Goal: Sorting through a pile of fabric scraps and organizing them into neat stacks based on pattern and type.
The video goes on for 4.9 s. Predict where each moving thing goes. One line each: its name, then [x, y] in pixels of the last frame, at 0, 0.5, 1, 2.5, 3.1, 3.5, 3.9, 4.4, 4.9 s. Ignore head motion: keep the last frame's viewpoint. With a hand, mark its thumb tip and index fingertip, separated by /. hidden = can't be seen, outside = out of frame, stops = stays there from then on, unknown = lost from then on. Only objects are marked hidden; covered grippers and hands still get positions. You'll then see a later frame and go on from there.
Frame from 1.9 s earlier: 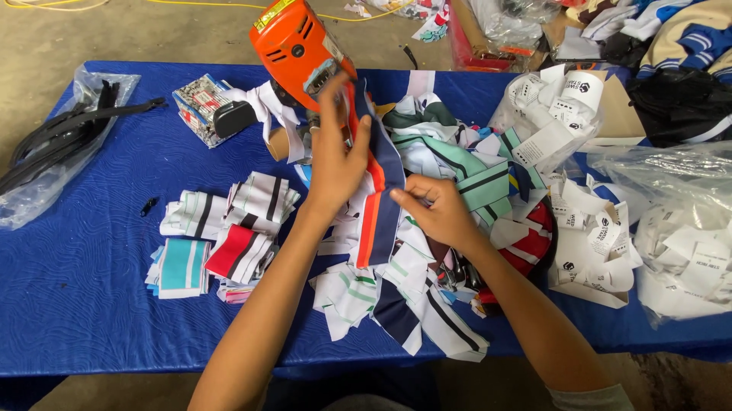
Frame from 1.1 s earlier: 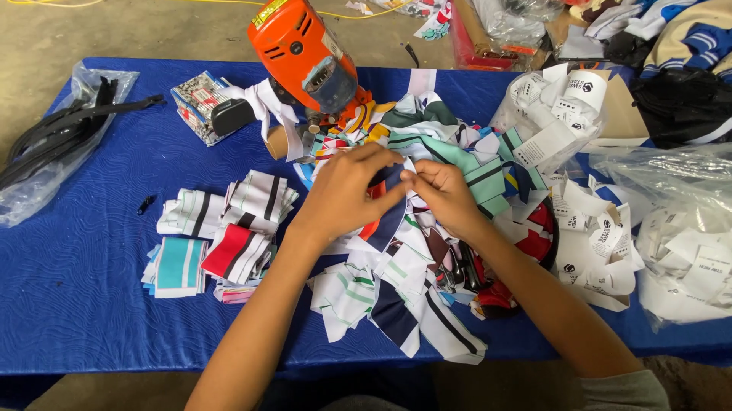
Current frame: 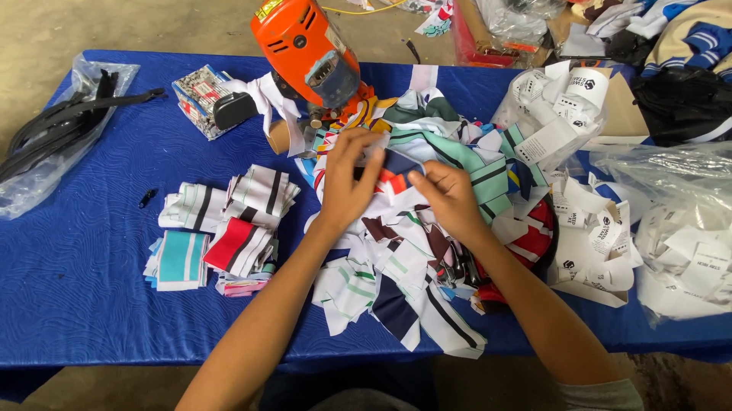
navy and orange striped fabric strip: [396, 174] [401, 173] [412, 170] hidden [369, 169] hidden hidden hidden hidden
bunch of mint green striped fabric strips: [463, 166] [463, 166] [437, 140] [409, 147] [408, 161] [417, 127] [448, 159] [448, 159] hidden
left hand: [383, 150]/[385, 137] [402, 186]/[402, 165] [425, 208]/[415, 148] [396, 174]/[391, 150] [381, 170]/[383, 148] [367, 163]/[376, 155] [355, 154]/[365, 151] [349, 152]/[355, 155] [400, 202]/[383, 152]
right hand: [415, 178]/[412, 190] [427, 167]/[425, 168] [440, 173]/[447, 159] [423, 157]/[436, 136] [413, 180]/[418, 162] [431, 136]/[447, 108] [375, 128]/[383, 139] [369, 148]/[374, 163] [429, 108]/[407, 113]

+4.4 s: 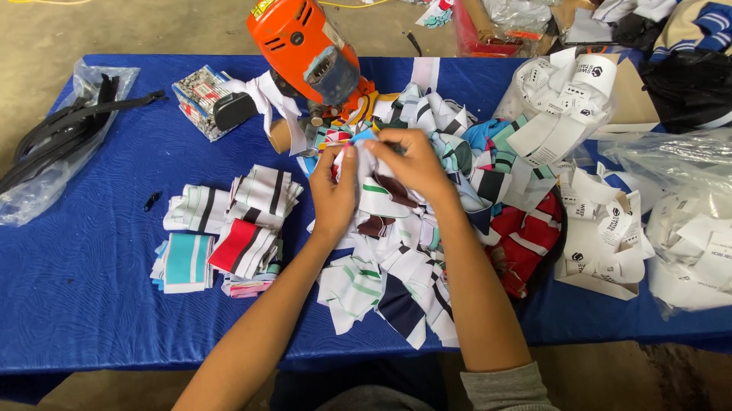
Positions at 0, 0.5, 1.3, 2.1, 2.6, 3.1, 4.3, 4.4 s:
bunch of mint green striped fabric strips: [455, 158] hidden hidden [420, 148] [410, 139] [417, 143] [423, 136] [423, 136]
left hand: [350, 149]/[356, 152] [403, 199]/[384, 148] [462, 300]/[473, 246] [408, 175]/[399, 161] [401, 159]/[387, 140] [395, 166]/[388, 161] stops
right hand: [370, 144]/[376, 160] [430, 101]/[407, 107] [457, 93]/[439, 94] [417, 138]/[429, 143] [417, 138]/[431, 144] [429, 121]/[432, 133] [427, 60]/[431, 68] [431, 47]/[440, 61]

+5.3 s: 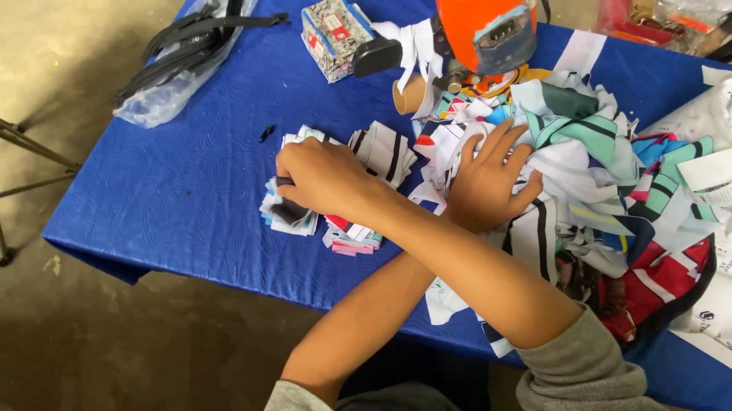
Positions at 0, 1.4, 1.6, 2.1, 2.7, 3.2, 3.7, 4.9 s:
folded black and white fabric piece: [291, 205] [319, 195] stops
long white fabric strip with black stripe: [535, 266] [535, 266] [535, 266] [540, 249] [598, 206] [601, 201] [577, 166] [574, 91]
bunch of mint green striped fabric strips: [578, 135] [669, 127] [707, 132] outside stops
left hand: [540, 169]/[530, 157] [583, 144]/[577, 117] [585, 161]/[579, 147] [565, 156]/[559, 155] [571, 178]/[592, 162] [596, 202]/[614, 174] [606, 164]/[615, 153] [571, 113]/[556, 16]
right hand: [282, 188]/[285, 185] [700, 142]/[691, 114] [691, 151]/[725, 111] [555, 179]/[577, 163] [669, 147]/[659, 166] [612, 171]/[596, 170] [613, 153]/[608, 143] [598, 184]/[587, 161]

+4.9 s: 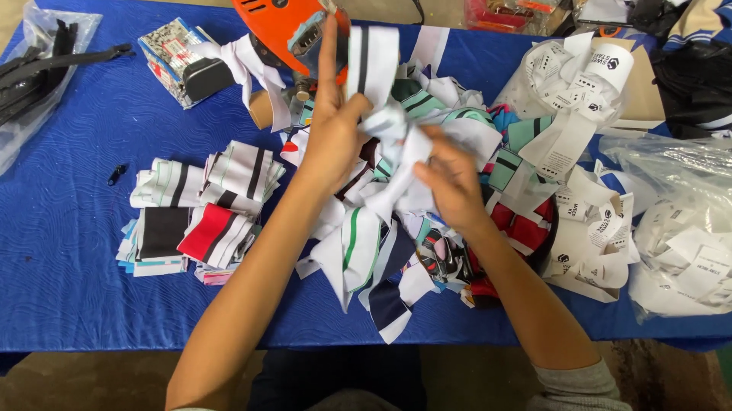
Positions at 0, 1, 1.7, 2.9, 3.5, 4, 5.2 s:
long white fabric strip with black stripe: [375, 86] [405, 162] [414, 156] [391, 204] stops
left hand: [373, 107]/[331, 20] [391, 244]/[407, 231] [414, 238]/[415, 221] [384, 150]/[366, 118] [374, 142]/[367, 125] [385, 149]/[374, 125] [385, 155]/[388, 147]
right hand: [415, 167]/[403, 147] [432, 135]/[434, 129] [430, 136]/[427, 140] [404, 158]/[415, 160] [422, 149]/[420, 144] [421, 152]/[421, 145] [418, 151]/[421, 134]

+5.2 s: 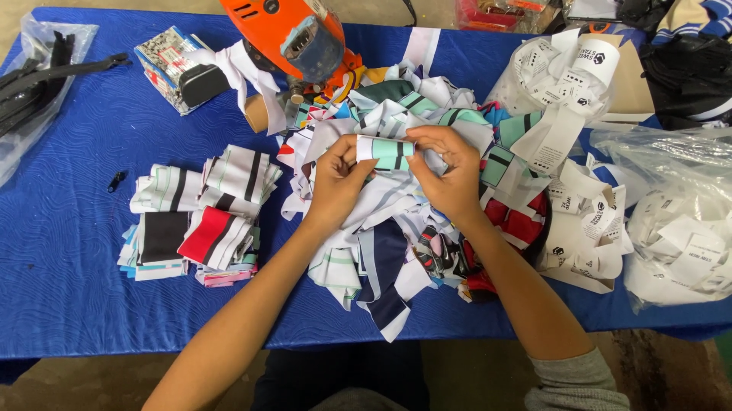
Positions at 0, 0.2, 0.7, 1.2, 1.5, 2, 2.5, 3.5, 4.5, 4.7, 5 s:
folded mint fabric piece with black stripe: [385, 153] [389, 153] [387, 133] [138, 215] [112, 249] [115, 257] [140, 245] [164, 234] stops
bunch of mint green striped fabric strips: [428, 108] [428, 108] [428, 108] [428, 108] [428, 108] [428, 108] [428, 108] [428, 108] [384, 135] [358, 126] [349, 127]
pink, blue and white fabric scrap: hidden hidden hidden hidden hidden hidden hidden hidden [440, 129] [422, 143] [438, 138]
left hand: [376, 154]/[378, 146] [380, 152]/[384, 148] [339, 137]/[374, 139] [360, 146]/[379, 151] [361, 150]/[378, 151] [363, 151]/[379, 152] [363, 152]/[380, 152] [368, 163]/[371, 158] [364, 155]/[361, 137] [338, 151]/[337, 126] [403, 202]/[429, 169]
right hand: [407, 148]/[409, 132] [409, 146]/[408, 144] [404, 123]/[409, 113] [143, 205]/[137, 188] [115, 239]/[117, 226] [123, 240]/[120, 228] [164, 223]/[162, 226] [407, 134]/[441, 101] [411, 143]/[433, 116] [418, 155]/[428, 123] [421, 162]/[426, 130]

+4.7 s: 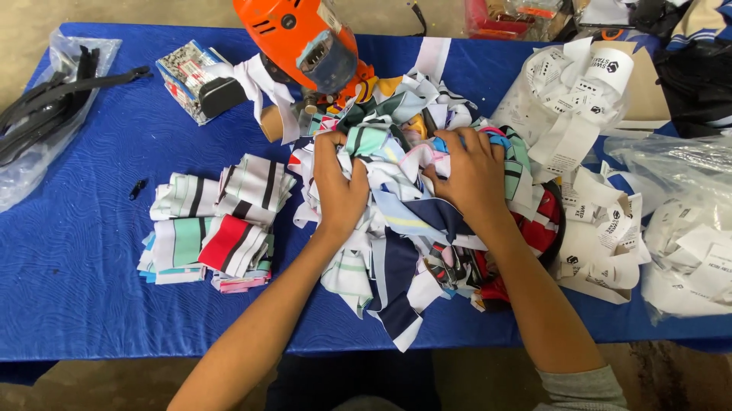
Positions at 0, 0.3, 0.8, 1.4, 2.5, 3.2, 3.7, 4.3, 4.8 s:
pink, blue and white fabric scrap: [432, 154] [449, 149] [440, 155] [437, 157] [455, 147] [465, 150] [427, 179] [432, 199] [420, 209]
yellow and purple striped fabric strip: hidden hidden hidden hidden hidden hidden [469, 140] [469, 140] [452, 154]
left hand: [351, 163]/[349, 139] [415, 214]/[440, 182] [394, 185]/[392, 176] [420, 191]/[410, 175] [433, 204]/[426, 168] [401, 178]/[428, 162] [417, 210]/[413, 139] [433, 217]/[420, 200] [418, 207]/[411, 203]
right hand: [429, 166]/[439, 134] [431, 173]/[437, 141] [428, 152]/[438, 134] [430, 164]/[447, 145] [444, 153]/[457, 131] [448, 147]/[472, 122] [409, 169]/[404, 161] [509, 203]/[531, 187] [460, 163]/[469, 146]

